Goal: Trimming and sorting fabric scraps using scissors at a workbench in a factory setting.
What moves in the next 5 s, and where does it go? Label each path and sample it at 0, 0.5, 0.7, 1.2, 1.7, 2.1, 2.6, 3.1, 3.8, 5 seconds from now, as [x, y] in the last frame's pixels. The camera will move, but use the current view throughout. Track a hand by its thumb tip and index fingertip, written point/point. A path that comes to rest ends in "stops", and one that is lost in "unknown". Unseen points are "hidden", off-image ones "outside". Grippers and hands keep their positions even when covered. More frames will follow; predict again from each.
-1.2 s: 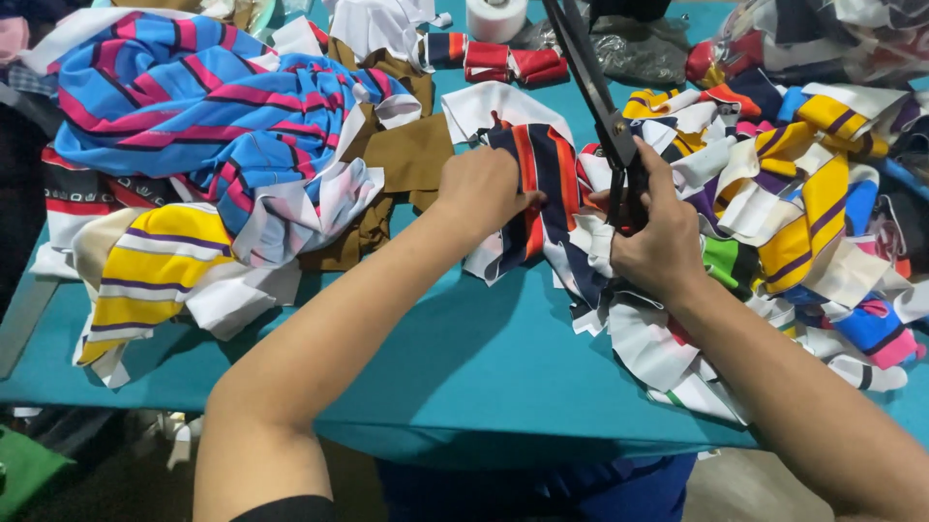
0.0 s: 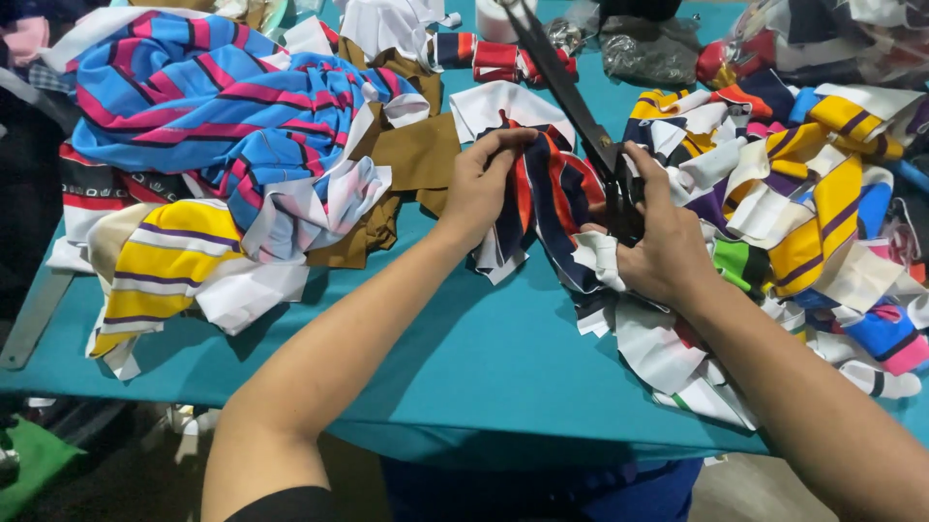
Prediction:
large black tailor's scissors: [601, 149] [626, 142] [602, 156] [624, 163] [605, 259] [589, 268] [567, 238] stops
navy and orange striped fabric piece: [544, 191] [552, 188] [549, 186] [548, 180] [527, 184] [527, 178] stops
left hand: [511, 156]/[539, 135] [532, 173]/[560, 153] [531, 175]/[551, 144] [525, 159]/[532, 121] [506, 141]/[504, 107] [502, 138]/[496, 100] [512, 151]/[496, 96] [525, 166]/[505, 99] [528, 168]/[505, 96] [539, 185]/[512, 94]
right hand: [586, 232]/[634, 146] [599, 224]/[649, 138] [588, 239]/[622, 149] [639, 194]/[603, 235] [643, 302]/[610, 289] [649, 351]/[596, 284] [570, 252]/[584, 307] [579, 249]/[583, 327] [590, 257]/[553, 268] [557, 299]/[547, 265]

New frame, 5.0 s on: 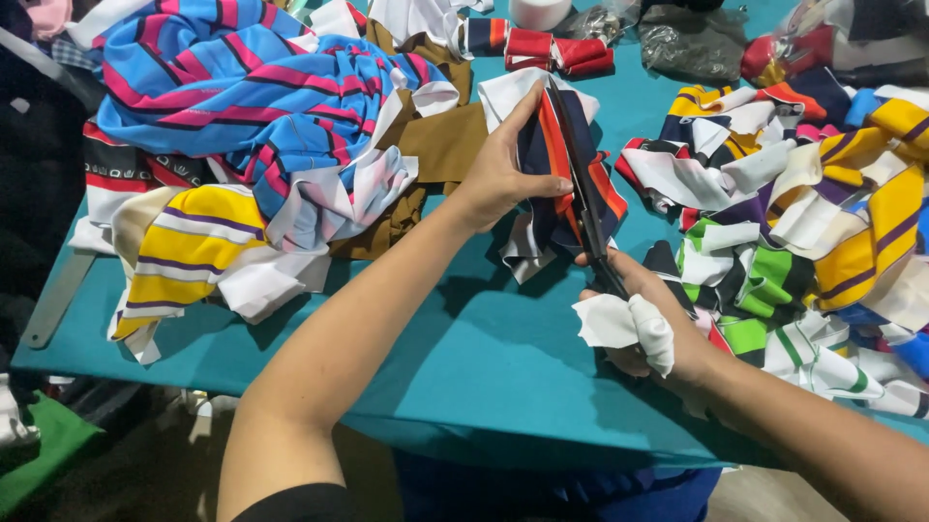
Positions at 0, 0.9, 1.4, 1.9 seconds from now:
large black tailor's scissors: [591, 236] [750, 243] [659, 144] [624, 146]
left hand: [573, 181]/[547, 83] [519, 121]/[527, 95] [533, 138]/[548, 103] [540, 148]/[559, 118]
right hand: [585, 300]/[573, 263] [748, 333]/[773, 220] [627, 241]/[671, 147] [609, 227]/[641, 154]

